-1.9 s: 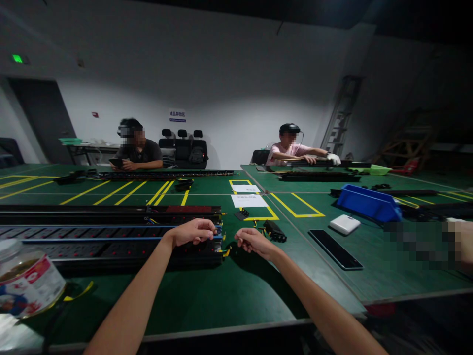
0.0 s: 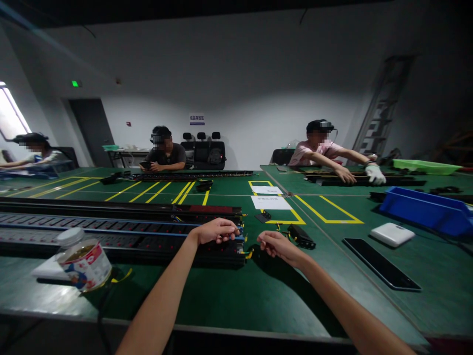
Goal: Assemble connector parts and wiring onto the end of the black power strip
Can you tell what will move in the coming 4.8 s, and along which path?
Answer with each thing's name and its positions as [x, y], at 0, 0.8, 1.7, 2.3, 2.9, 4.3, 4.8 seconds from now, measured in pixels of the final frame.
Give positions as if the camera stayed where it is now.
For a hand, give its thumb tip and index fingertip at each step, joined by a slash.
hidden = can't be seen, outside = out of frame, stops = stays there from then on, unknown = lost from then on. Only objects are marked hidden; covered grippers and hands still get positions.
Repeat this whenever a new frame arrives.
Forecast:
left hand: [237, 230]/[238, 235] [244, 227]/[244, 232] [248, 242]/[246, 243] [248, 241]/[246, 245] [251, 245]/[251, 248] [252, 250]/[248, 250] [254, 249]/[247, 250]
right hand: [259, 237]/[258, 242] [258, 235]/[259, 240] [259, 236]/[259, 240] [259, 236]/[258, 240] [259, 236]/[258, 240] [261, 230]/[262, 235] [296, 220]/[299, 222]

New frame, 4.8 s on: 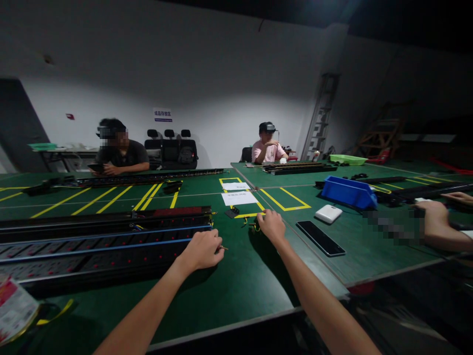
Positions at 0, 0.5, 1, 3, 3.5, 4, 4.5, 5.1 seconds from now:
black connector block with wires: [260, 225] [259, 225] [256, 223] [245, 223] [245, 223] [241, 228] [235, 233] [234, 243]
right hand: [261, 214]/[264, 214] [258, 222]/[262, 221] [257, 223]/[260, 220] [242, 218]/[243, 213] [242, 218]/[242, 213] [240, 225]/[237, 216] [235, 237]/[230, 227] [228, 236]/[228, 238]

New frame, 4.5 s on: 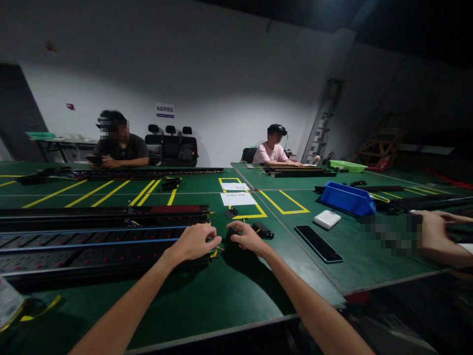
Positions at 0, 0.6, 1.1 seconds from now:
black connector block with wires: [232, 235] [231, 244] [227, 253]
left hand: [219, 237]/[211, 244] [218, 246]/[211, 250] [215, 249]/[212, 252]
right hand: [232, 239]/[227, 228] [225, 238]/[225, 239] [225, 247]/[223, 246]

